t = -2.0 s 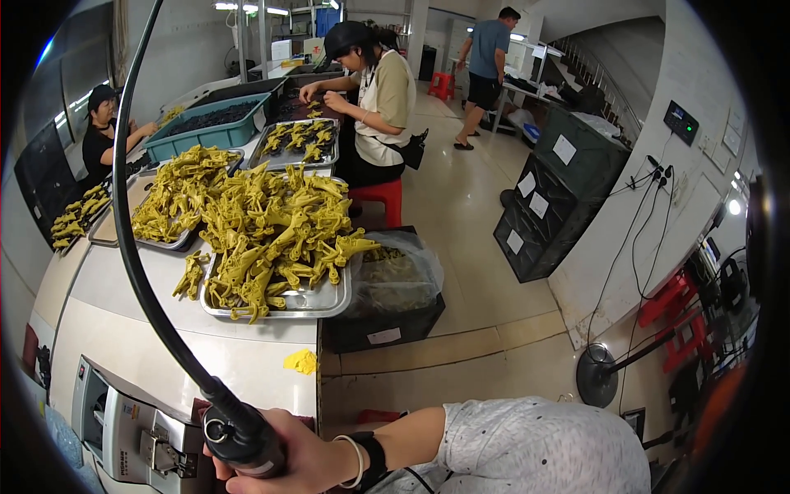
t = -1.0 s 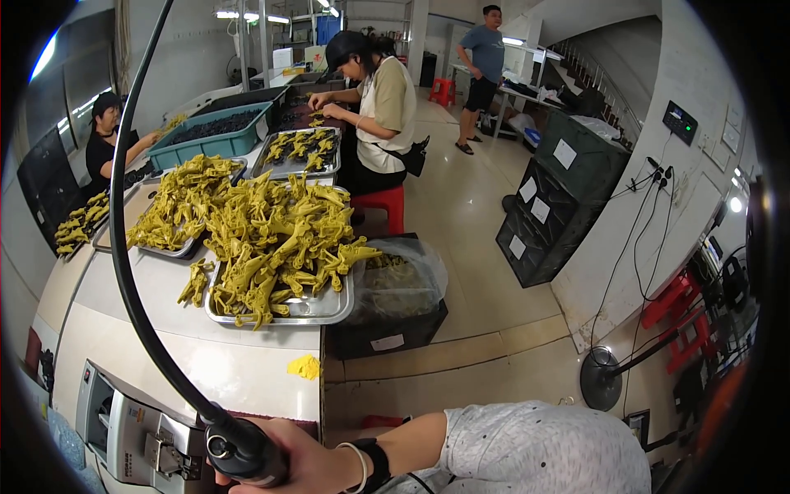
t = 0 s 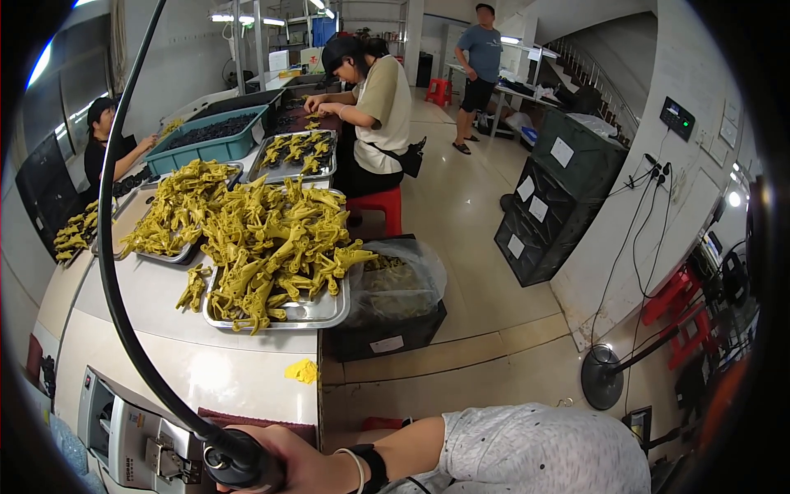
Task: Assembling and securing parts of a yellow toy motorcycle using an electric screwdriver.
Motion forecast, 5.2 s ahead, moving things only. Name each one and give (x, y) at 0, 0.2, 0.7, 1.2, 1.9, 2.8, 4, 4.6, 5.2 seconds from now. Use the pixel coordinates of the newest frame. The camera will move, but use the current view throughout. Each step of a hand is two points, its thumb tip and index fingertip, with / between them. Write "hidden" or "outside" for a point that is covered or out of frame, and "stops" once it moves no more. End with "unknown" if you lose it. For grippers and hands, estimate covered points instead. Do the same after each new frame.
black electric screwdriver: (248, 464) (244, 467) (244, 469) (244, 469) (247, 466) (276, 449) (256, 448) (252, 455) (249, 456)
right hand: outside/(213, 468) outside/(211, 471) outside/(210, 474) outside/(212, 473) outside/(215, 471) outside/(226, 458) (236, 493)/(226, 471) outside/(224, 475) outside/(224, 472)

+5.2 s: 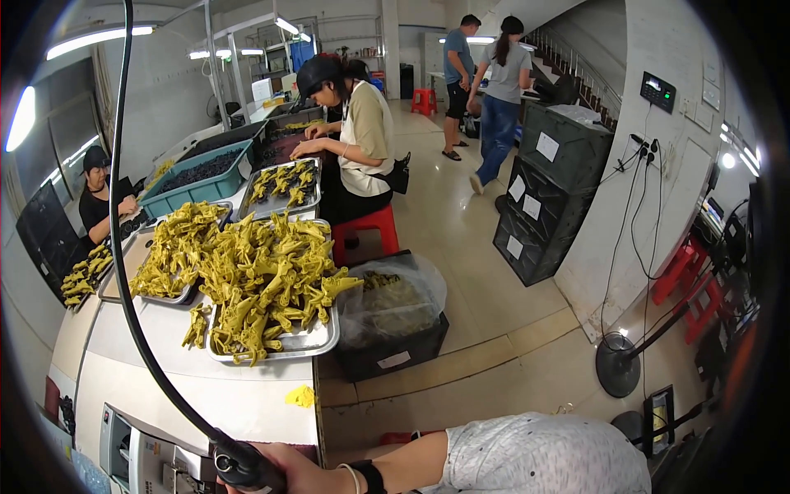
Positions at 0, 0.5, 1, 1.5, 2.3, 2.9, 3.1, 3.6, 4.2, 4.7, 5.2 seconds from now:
black electric screwdriver: (252, 473) (259, 466) (263, 455) (302, 463) outside outside outside outside outside (288, 449) (261, 466)
right hand: outside/(230, 487) outside/(231, 481) outside/(241, 487) (318, 450)/(284, 413) outside outside outside outside outside (250, 442)/(205, 389) (230, 461)/(181, 427)

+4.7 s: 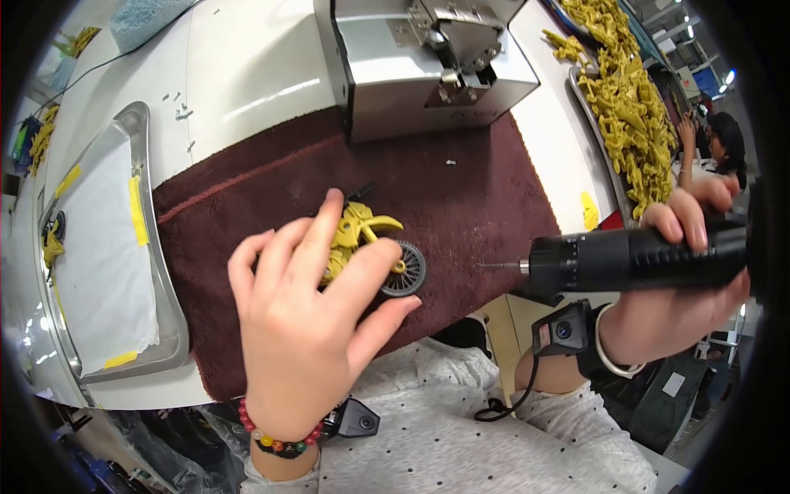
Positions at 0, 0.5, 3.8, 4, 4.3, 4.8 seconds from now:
black electric screwdriver: (636, 259) (625, 231) hidden hidden (666, 247) (578, 229)
yellow toy motorcycle: (342, 251) (338, 237) (336, 245) (336, 239) (341, 270) (317, 371)
left hand: (391, 304)/(371, 253) (372, 301)/(360, 233) (359, 307)/(387, 249) (358, 295)/(387, 232) (344, 308)/(313, 203) (397, 469)/(350, 261)
right hand: (746, 288)/(730, 177) (748, 271)/(695, 116) unknown

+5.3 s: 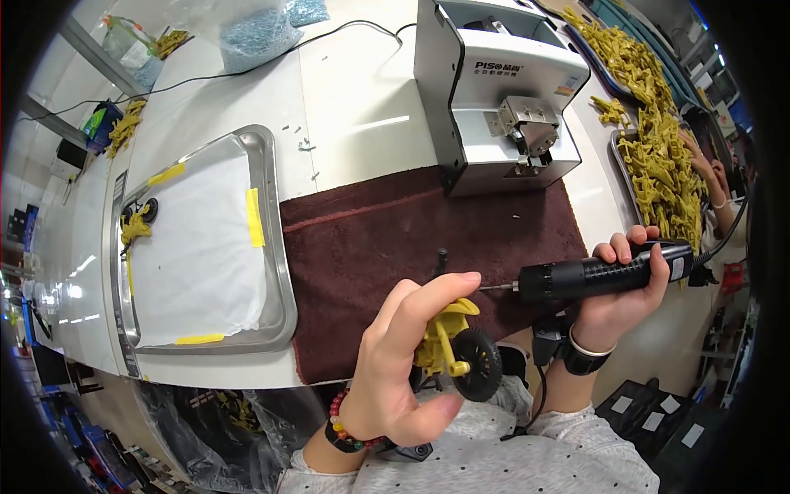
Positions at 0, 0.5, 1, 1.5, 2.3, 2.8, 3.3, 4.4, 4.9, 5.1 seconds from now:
black electric screwdriver: (605, 273) (605, 274) (605, 276) (604, 277) (601, 277) (602, 278) (603, 278) (620, 337) (628, 372) (641, 393)
yellow toy motorcycle: (436, 342) (440, 355) (438, 355) (430, 359) (430, 372) (429, 373) (428, 371) (424, 302) (406, 305) (409, 305)
left hand: (454, 402)/(458, 278) (495, 413)/(476, 293) (494, 416)/(471, 294) (460, 409)/(457, 299) (465, 418)/(450, 317) (462, 415)/(447, 320) (470, 404)/(450, 318) (461, 339)/(453, 305) (464, 334)/(449, 309) (463, 334)/(447, 309)

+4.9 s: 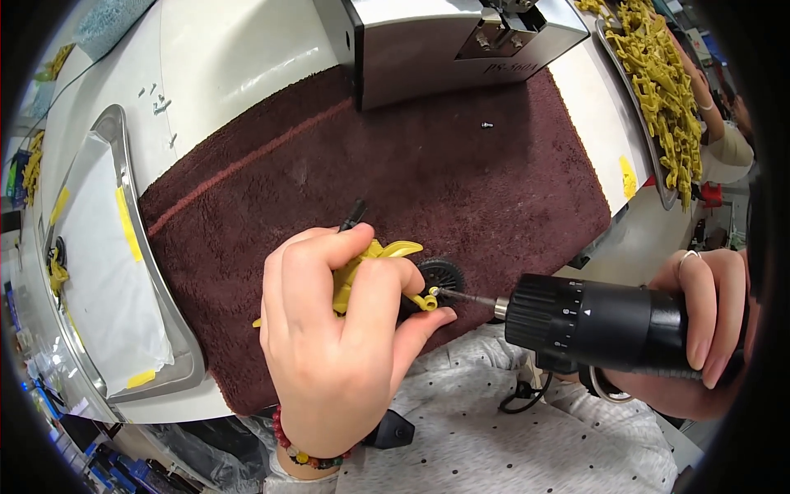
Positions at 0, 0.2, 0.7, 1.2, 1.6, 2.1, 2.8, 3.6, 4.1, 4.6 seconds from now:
black electric screwdriver: (648, 330) (652, 338) (643, 374) (653, 372) (648, 375) (652, 364) (652, 372) (643, 438) (646, 426) (690, 342)
yellow toy motorcycle: (352, 287) (357, 286) (372, 285) (387, 282) (389, 281) (387, 286) (397, 282) (387, 284) stops
small screw with yellow plastic bit: (434, 291) (440, 289) (447, 285) hidden hidden hidden hidden hidden hidden (491, 236)

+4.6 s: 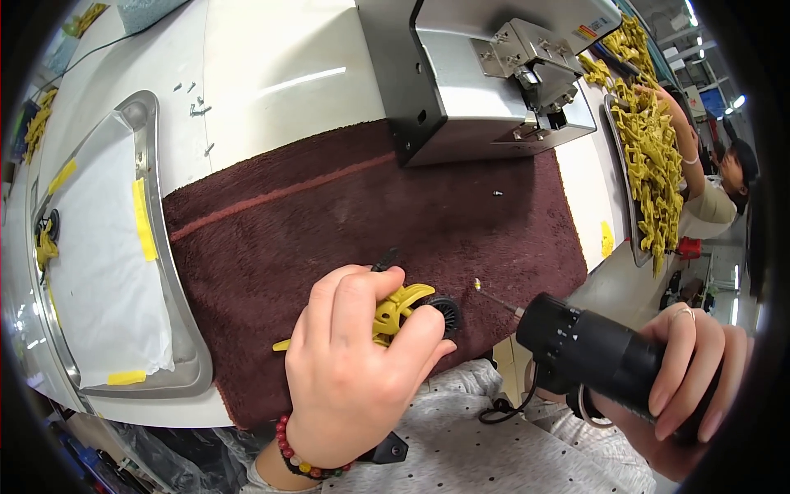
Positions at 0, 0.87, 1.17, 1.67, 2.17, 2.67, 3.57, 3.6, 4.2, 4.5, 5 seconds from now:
black electric screwdriver: (623, 367) (654, 344) (653, 365) (656, 315) (597, 222) (593, 226) (587, 171) stops
yellow toy motorcycle: (383, 322) (376, 322) (356, 322) stops
small screw with yellow plastic bit: (476, 285) (477, 308) (489, 348) (464, 381) (465, 402) (473, 394) (502, 395) (503, 395) (520, 396) (517, 388) hidden
left hand: (434, 350)/(419, 329) (444, 355)/(437, 316) (467, 351)/(477, 334) (469, 375)/(491, 356) (472, 401)/(490, 388) (487, 401)/(485, 377) (477, 401)/(486, 383) (477, 401)/(486, 384) (500, 401)/(513, 387) (495, 392)/(502, 374) (487, 389)/(509, 366)

